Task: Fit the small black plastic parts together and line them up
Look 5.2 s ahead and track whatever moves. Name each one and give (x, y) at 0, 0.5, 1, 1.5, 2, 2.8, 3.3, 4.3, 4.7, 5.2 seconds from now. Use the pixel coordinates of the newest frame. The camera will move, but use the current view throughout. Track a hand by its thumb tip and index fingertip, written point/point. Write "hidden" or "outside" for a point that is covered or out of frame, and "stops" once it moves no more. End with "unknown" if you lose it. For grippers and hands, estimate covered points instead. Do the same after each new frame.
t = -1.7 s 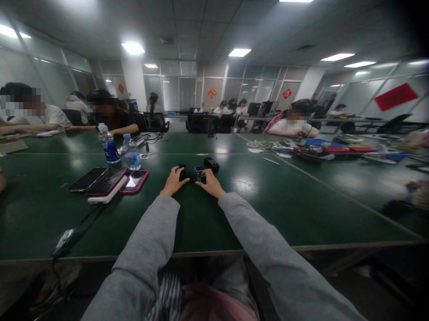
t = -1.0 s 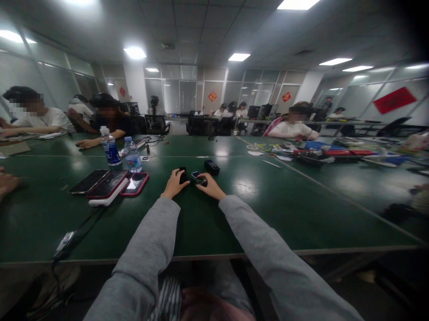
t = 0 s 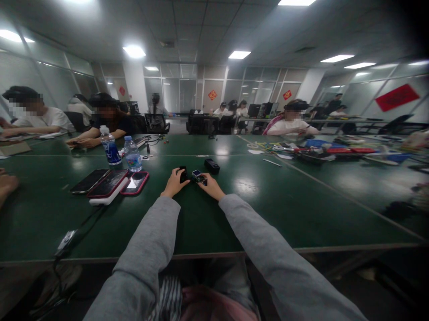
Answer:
left hand: (188, 181)/(185, 170) (189, 183)/(185, 170) (188, 183)/(185, 170) (188, 183)/(185, 170) (188, 183)/(185, 171) (188, 183)/(183, 168) (190, 183)/(181, 166) (189, 183)/(179, 167) (190, 181)/(179, 167) (177, 179)/(176, 175)

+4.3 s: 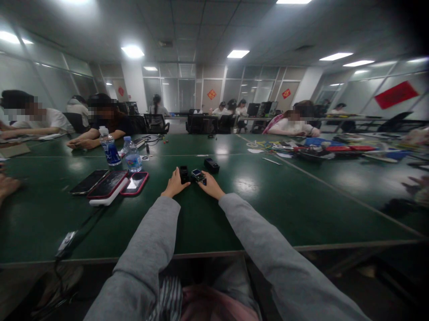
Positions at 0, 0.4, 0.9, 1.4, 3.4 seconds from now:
toy car chassis with silver top: (199, 177) (199, 176) (200, 176) (200, 176) (329, 203)
left hand: (189, 183)/(179, 166) (190, 180)/(179, 167) (177, 179)/(176, 175) stops
right hand: (199, 183)/(201, 171) (200, 183)/(201, 172) (201, 183)/(202, 171) (202, 183)/(200, 171) (312, 191)/(340, 173)

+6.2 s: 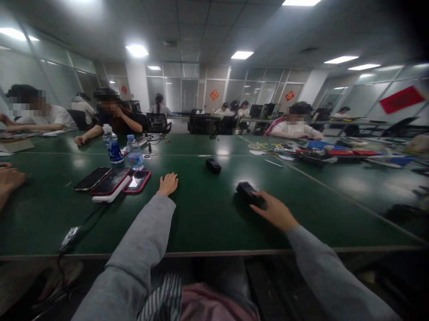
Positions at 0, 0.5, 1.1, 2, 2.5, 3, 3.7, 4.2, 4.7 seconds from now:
black toy car shell: (249, 193) (193, 176) (191, 176) (188, 173) (187, 171) (179, 158) (178, 171) stops
black toy car shell: (213, 165) (213, 165) (212, 166) (212, 171) (217, 170) (213, 159) (202, 172) stops
left hand: (177, 179)/(178, 175) (193, 176)/(193, 172) (195, 184)/(193, 172) (195, 182)/(193, 170) (194, 180)/(192, 168) (186, 169)/(182, 156) (182, 179)/(181, 168) (183, 179)/(180, 168) (174, 173)/(177, 165)
right hand: (252, 205)/(254, 194) (195, 183)/(196, 171) (211, 178)/(213, 168) (212, 176)/(215, 168) (217, 176)/(221, 168) (212, 168)/(217, 158) (201, 176)/(206, 169) (204, 173)/(208, 164) (217, 172)/(218, 169)

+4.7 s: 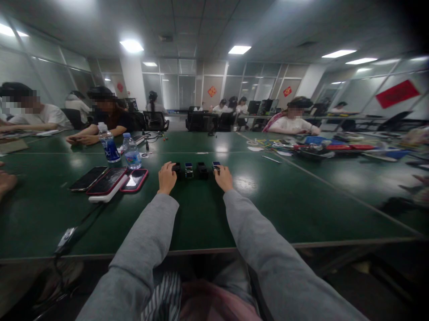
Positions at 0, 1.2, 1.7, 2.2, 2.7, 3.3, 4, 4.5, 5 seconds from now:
left hand: (172, 171)/(176, 163) (176, 168)/(176, 162) (180, 171)/(179, 166) (180, 171)/(180, 167) (184, 173)/(181, 166) (186, 176)/(182, 167) (184, 174)/(182, 167) (182, 171)/(179, 165) (177, 169)/(177, 165)
right hand: (216, 170)/(217, 166) (207, 171)/(208, 162) (205, 177)/(203, 167) (204, 178)/(203, 168) (205, 178)/(204, 167) (201, 178)/(197, 169) (195, 182)/(191, 173) (200, 175)/(199, 168) (202, 173)/(201, 168)

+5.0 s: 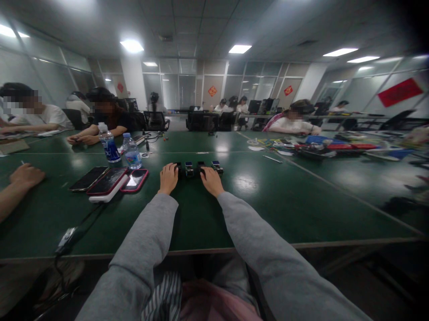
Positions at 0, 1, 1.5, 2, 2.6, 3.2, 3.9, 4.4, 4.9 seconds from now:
toy car chassis with silver top: (217, 167) (212, 168) (214, 168) (212, 168) (214, 167) (283, 194) (308, 204) (338, 215) (338, 215)
right hand: (202, 173)/(201, 168) (212, 169)/(210, 164) (214, 170)/(214, 166) (213, 174)/(213, 166) (215, 174)/(216, 168) (289, 203)/(287, 194) unknown

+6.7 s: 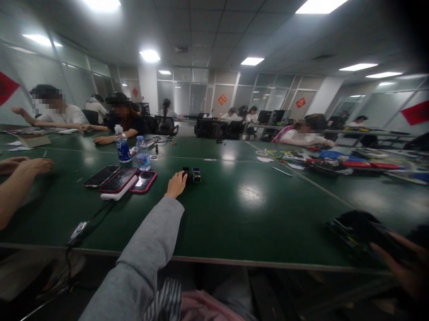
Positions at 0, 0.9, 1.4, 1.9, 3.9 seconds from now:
black toy car shell: hidden hidden (243, 192) (216, 173) (217, 173)

